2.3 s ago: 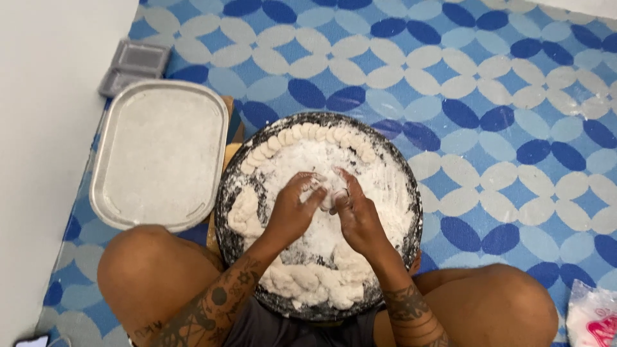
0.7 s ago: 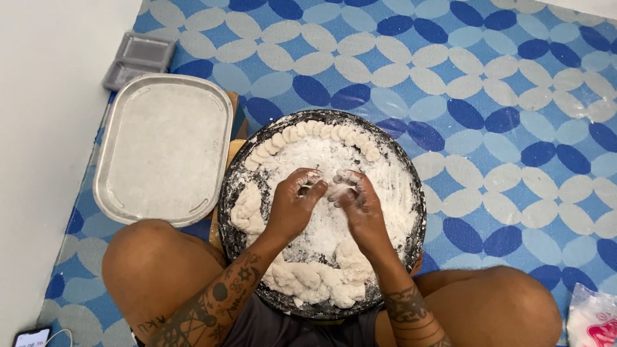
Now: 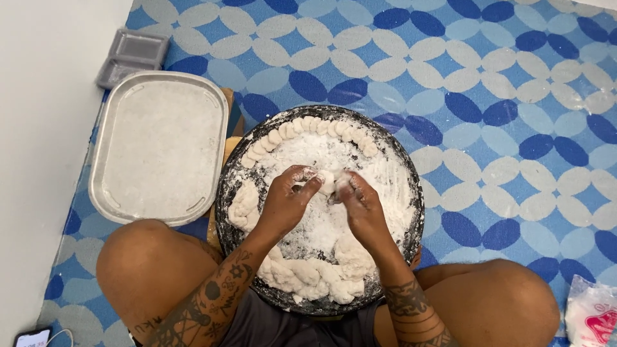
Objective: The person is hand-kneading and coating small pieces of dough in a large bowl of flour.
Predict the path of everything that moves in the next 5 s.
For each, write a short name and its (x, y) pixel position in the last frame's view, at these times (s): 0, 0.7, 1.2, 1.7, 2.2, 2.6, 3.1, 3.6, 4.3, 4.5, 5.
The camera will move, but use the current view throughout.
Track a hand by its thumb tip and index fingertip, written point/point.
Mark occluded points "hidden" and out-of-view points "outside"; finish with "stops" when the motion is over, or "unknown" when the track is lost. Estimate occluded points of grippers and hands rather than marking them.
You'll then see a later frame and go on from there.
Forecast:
small floured dough piece: (327, 181) (333, 174) (337, 178) (327, 185) (377, 169) (385, 155) (390, 154) (380, 150) stops
large dough lump: (352, 253) (352, 253) (352, 253) (352, 253) (352, 253) (352, 253) (352, 253) (349, 248) (349, 241) (347, 217) (324, 218)
left hand: (314, 181)/(314, 177) (315, 185)/(317, 182) (325, 208)/(320, 185) (318, 204)/(306, 180) (313, 210)/(291, 185) (313, 213)/(294, 184) (308, 225)/(299, 194) (299, 236)/(296, 210) (333, 230)/(322, 207) (343, 231)/(336, 209) (306, 188)/(317, 217)
right hand: (345, 187)/(334, 181) (349, 197)/(360, 184) (343, 188)/(352, 164) (329, 195)/(326, 185) (369, 175)/(376, 163) (377, 162)/(387, 152) (380, 163)/(398, 149) (346, 243)/(353, 221) (347, 244)/(344, 226) (357, 221)/(354, 199) (332, 199)/(323, 200)

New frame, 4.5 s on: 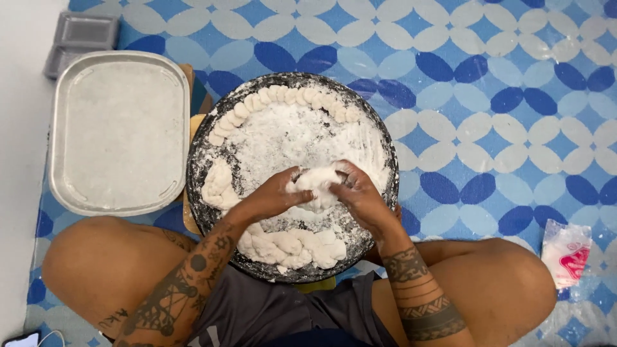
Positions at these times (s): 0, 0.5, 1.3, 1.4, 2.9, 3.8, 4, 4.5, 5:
large dough lump: (317, 183) (292, 186) (287, 159) (291, 157) (297, 178) (294, 197) (292, 193) (292, 183) (310, 187)
left hand: (318, 200)/(312, 180) (277, 161)/(292, 190) (256, 146)/(269, 153) (268, 145)/(260, 145) (298, 192)/(298, 184) (292, 201)/(295, 201) (283, 192)/(293, 181) (264, 172)/(266, 161) (297, 199)/(295, 165)
right hand: (332, 189)/(329, 167) (304, 169)/(296, 171) (294, 159)/(306, 142) (298, 156)/(311, 139) (291, 188)/(308, 167) (294, 196)/(292, 194) (297, 194)/(298, 197) (298, 188)/(304, 179) (336, 164)/(319, 170)

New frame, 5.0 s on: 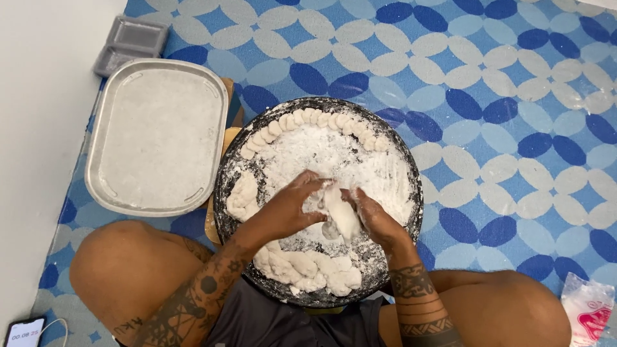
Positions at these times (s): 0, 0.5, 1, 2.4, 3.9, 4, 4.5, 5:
large dough lump: (340, 211) (324, 198) (308, 211) (308, 211) (308, 211) (308, 211) (308, 211) hidden
small floured dough piece: hidden hidden (311, 170) (323, 174) (341, 190) (349, 183) (350, 190) (335, 196)
left hand: (324, 220)/(325, 187) (304, 188)/(306, 175) (304, 181)/(303, 164) (328, 194)/(316, 164) (270, 159)/(287, 155) (271, 159)/(291, 156) (311, 165)/(295, 158) (320, 202)/(318, 188)
right hand: (362, 189)/(342, 192) (334, 206)/(328, 205) (329, 192)/(325, 174) (342, 176)/(340, 166) (328, 192)/(325, 186) (340, 188)/(337, 180) (347, 196)/(348, 184) (328, 211)/(335, 193)

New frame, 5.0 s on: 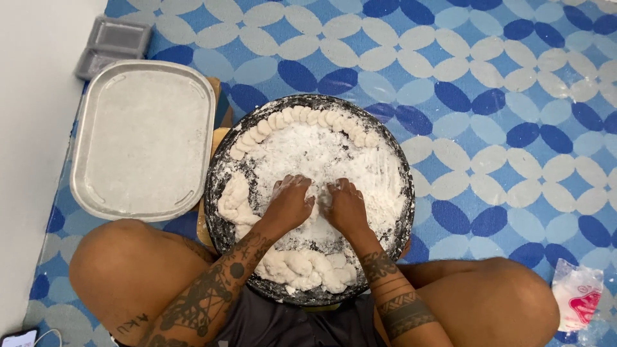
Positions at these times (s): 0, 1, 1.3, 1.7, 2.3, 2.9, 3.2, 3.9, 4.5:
small floured dough piece: (328, 194) (346, 179) (344, 177) (345, 176) (353, 171) (350, 176) (330, 170) (330, 171) (322, 175)
left hand: (312, 201)/(310, 186) (314, 203)/(310, 185) (313, 201)/(309, 182) (309, 200)/(305, 180) (310, 202)/(305, 182) (309, 203)/(306, 183) (316, 189)/(306, 172) (322, 187)/(322, 177) (321, 189)/(316, 176)
right hand: (321, 209)/(328, 191) (338, 188)/(351, 177) (341, 184)/(345, 173) (341, 186)/(347, 177) (347, 178)/(359, 162) (348, 176)/(350, 174) (328, 178)/(332, 166) (346, 186)/(345, 171) (334, 185)/(350, 158)

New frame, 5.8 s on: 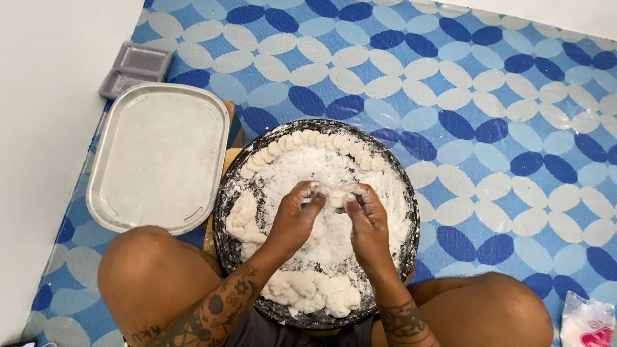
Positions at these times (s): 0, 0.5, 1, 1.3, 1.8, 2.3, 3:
small floured dough piece: (335, 197) (330, 191) (334, 198) (335, 194) (328, 189) (348, 190) (332, 192)
right hand: (351, 203)/(343, 191) (345, 200)/(345, 185) (369, 201)/(351, 191) (362, 196)/(368, 194) (347, 209)/(343, 189) (353, 193)/(352, 182) (341, 198)/(344, 186)

